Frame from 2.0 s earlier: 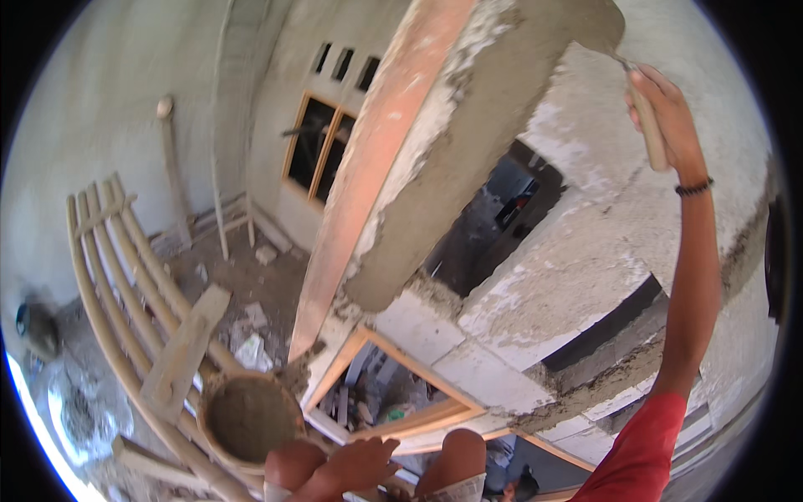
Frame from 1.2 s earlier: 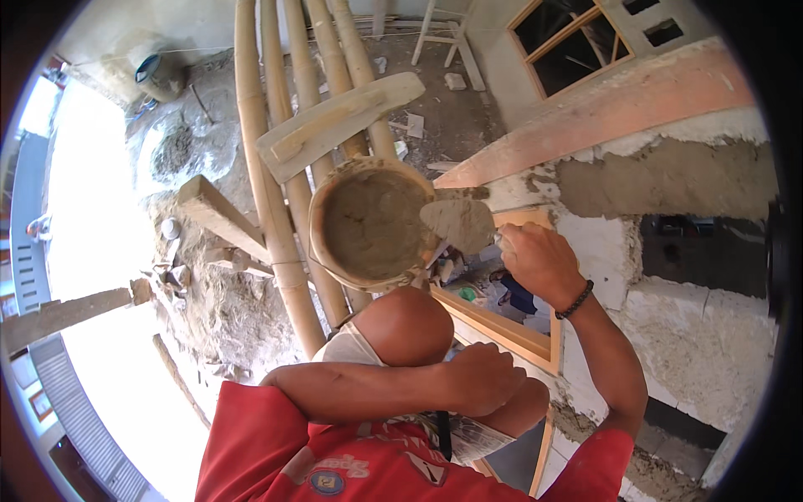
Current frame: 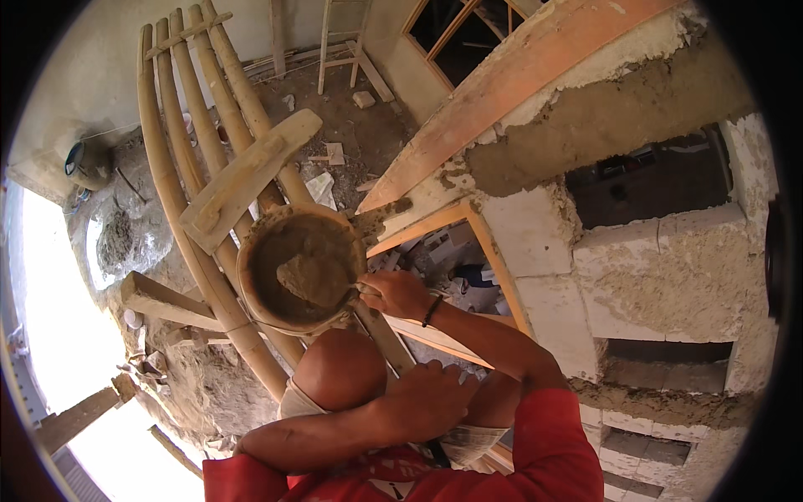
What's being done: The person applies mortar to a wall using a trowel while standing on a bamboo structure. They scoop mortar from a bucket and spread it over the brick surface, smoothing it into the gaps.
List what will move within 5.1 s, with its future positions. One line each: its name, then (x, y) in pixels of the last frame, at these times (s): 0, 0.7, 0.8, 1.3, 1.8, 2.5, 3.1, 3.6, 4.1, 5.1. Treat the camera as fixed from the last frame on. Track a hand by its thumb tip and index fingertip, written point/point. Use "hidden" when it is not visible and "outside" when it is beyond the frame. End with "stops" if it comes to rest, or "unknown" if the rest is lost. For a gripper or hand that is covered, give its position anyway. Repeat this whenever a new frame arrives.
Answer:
steel trowel with wooden handle: (321, 281) (424, 238) (432, 234) (473, 260) (633, 174) (566, 177) (663, 140) (736, 118) hidden (677, 174)
left hand: (460, 413)/(464, 382) (457, 418)/(463, 386) (458, 417)/(466, 386) (455, 417)/(463, 384) (451, 405)/(455, 375) (459, 412)/(464, 384) (463, 408)/(467, 380) (460, 404)/(469, 372) (462, 400)/(471, 366) (463, 404)/(472, 378)
right hand: (365, 298)/(362, 279) (481, 278)/(487, 252) (498, 279)/(503, 252) (545, 304)/(549, 272) (648, 222)/(646, 211) (602, 210)/(606, 199) (699, 194)/(700, 188) unknown

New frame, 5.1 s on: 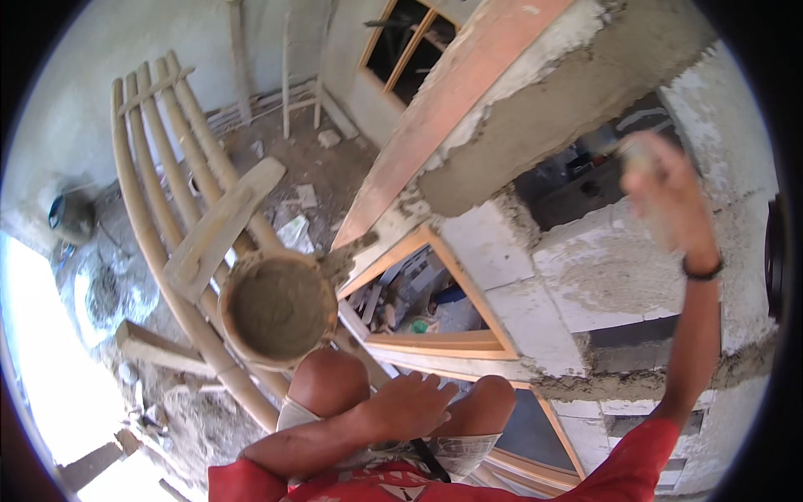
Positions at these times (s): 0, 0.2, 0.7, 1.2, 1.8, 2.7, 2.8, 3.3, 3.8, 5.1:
steel trowel with wooden handle: (612, 148) (376, 293) (307, 289) (293, 317) (339, 293) (483, 228) (425, 261) (312, 318) hidden (363, 310)
left hand: (443, 415)/(448, 389) (442, 422)/(448, 394) (445, 426)/(449, 398) (443, 428)/(450, 397) (438, 431)/(441, 402) (436, 427)/(437, 399) (436, 430)/(438, 401) (449, 431)/(458, 402) (355, 346)/(351, 312) (148, 342)/(120, 345)
right hand: (625, 172)/(620, 143) (423, 301)/(424, 286) (334, 288)/(338, 287) (331, 323)/(329, 305) (381, 317)/(383, 298) (511, 261)/(512, 244) (467, 297)/(468, 279) (365, 321)/(354, 308) (311, 318)/(315, 315) (399, 349)/(391, 323)

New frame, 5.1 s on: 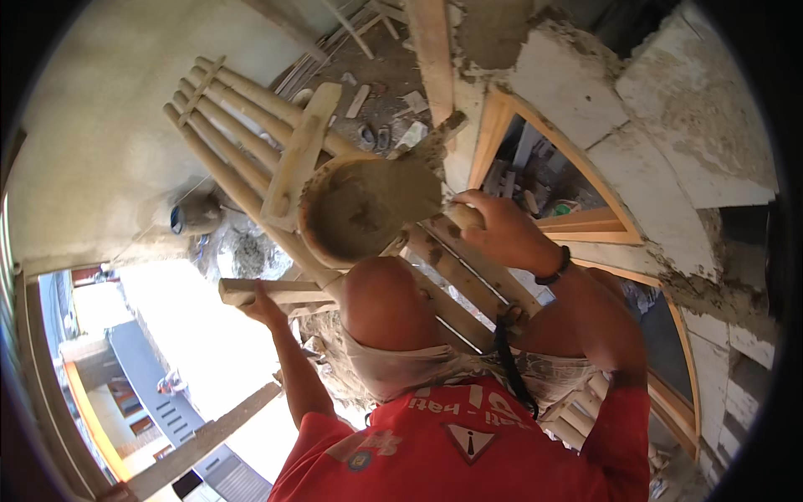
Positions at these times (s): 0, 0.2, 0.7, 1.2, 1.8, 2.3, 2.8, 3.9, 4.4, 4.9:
steel trowel with wooden handle: (417, 192) (418, 192) (392, 191) (408, 152) (428, 140) (404, 171) (371, 173) (361, 230) (360, 220) (367, 198)
left hand: (255, 281)/(233, 292) (275, 269)/(252, 273) (318, 235)/(297, 231) (303, 284)/(294, 283) (317, 251)/(298, 251) (300, 194)/(316, 196) (311, 202)/(310, 189) (313, 198)/(308, 193) (313, 200)/(306, 193) (307, 248)/(298, 242)
right hand: (467, 230)/(457, 202) (421, 232)/(419, 225) (409, 228)/(409, 229) (472, 209)/(458, 173) (469, 187)/(465, 165) (430, 215)/(420, 190) (405, 188)/(394, 175) (387, 205)/(385, 201) (386, 235)/(390, 233) (360, 229)/(364, 223)

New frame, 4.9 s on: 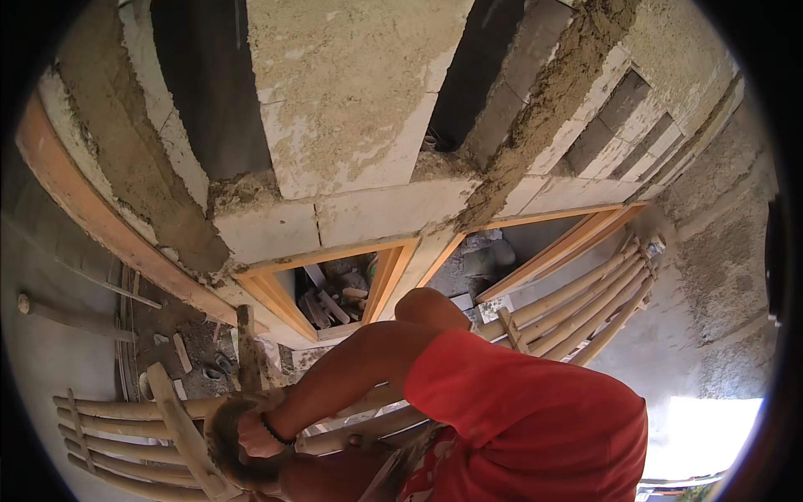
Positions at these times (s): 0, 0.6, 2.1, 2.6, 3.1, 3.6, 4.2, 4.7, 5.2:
steel trowel with wooden handle: (245, 424) (261, 353) (524, 211) (658, 272) (668, 401) outside outside (664, 480) (639, 489)
round mortar bucket: (248, 442) (260, 429) (578, 232) (658, 275) (672, 413) outside (636, 490) (681, 436) (657, 455)
left hand: (255, 490)/(245, 491) (200, 478)/(209, 467) (515, 256)/(477, 279) (726, 224)/(659, 172) (675, 43)/(683, 31) (638, 17)/(648, 17) stops
right hand: (263, 447)/(262, 440) (316, 382)/(297, 363) (524, 260)/(505, 266) (648, 298)/(643, 298) (650, 423)/(644, 423) outside outside (649, 484)/(647, 486) (622, 492)/(621, 494)

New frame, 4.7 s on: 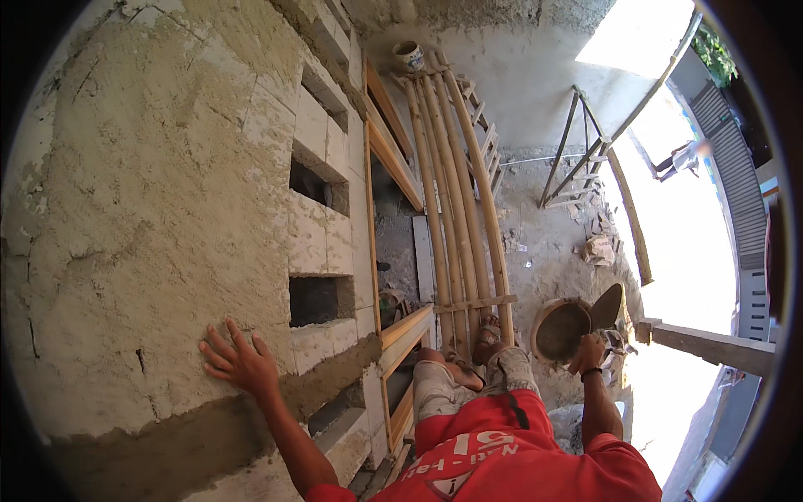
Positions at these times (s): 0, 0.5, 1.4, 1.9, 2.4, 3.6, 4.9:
steel trowel with wooden handle: (604, 312) (595, 320) (596, 253) (559, 138) (499, 70) (381, 87) (383, 129)
round mortar bucket: (563, 331) (559, 347) (547, 279) (523, 189) (492, 128) (417, 108) (385, 118)
left hand: (252, 336)/(227, 320) (247, 331)/(226, 318) (209, 216)/(162, 221) (214, 218)/(165, 222) (217, 212)/(169, 217) (213, 211)/(174, 215) (205, 228)/(162, 221)
right hand: (585, 337)/(585, 338) (578, 343)/(578, 344) (577, 275)/(576, 277) (551, 171)/(551, 177) (502, 98)/(505, 104) (409, 88)/(408, 85) (392, 104)/(389, 107)

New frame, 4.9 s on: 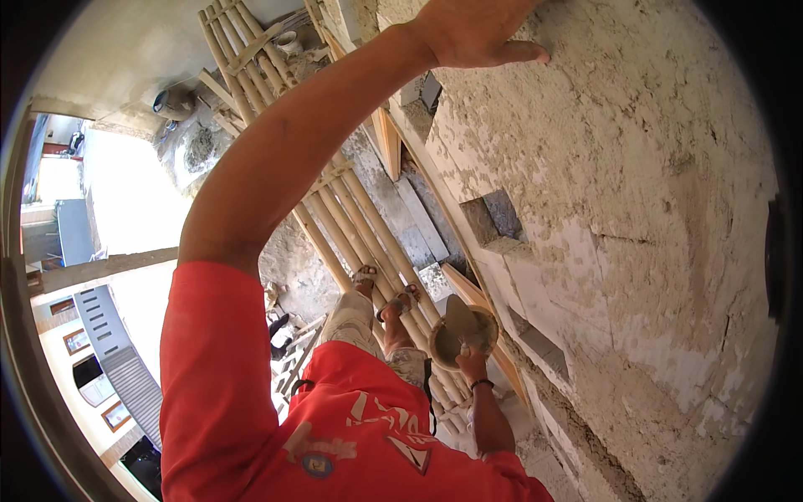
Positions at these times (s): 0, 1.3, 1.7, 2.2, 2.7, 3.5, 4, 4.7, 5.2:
steel trowel with wooden handle: (462, 324) (395, 257) (392, 255) (380, 233) (360, 214) (329, 218) (331, 217) (383, 240) (378, 237)
round mortar bucket: (463, 338) (412, 275) (409, 282) (387, 261) (355, 245) (355, 247) (360, 237) stops
right hand: (458, 357)/(463, 353) (403, 294)/(409, 285) (393, 292)/(397, 285) (372, 261)/(378, 256) (353, 235)/(357, 233) (332, 230)/(333, 225) (346, 231)/(348, 226) (395, 256)/(399, 251) (378, 235)/(381, 235)

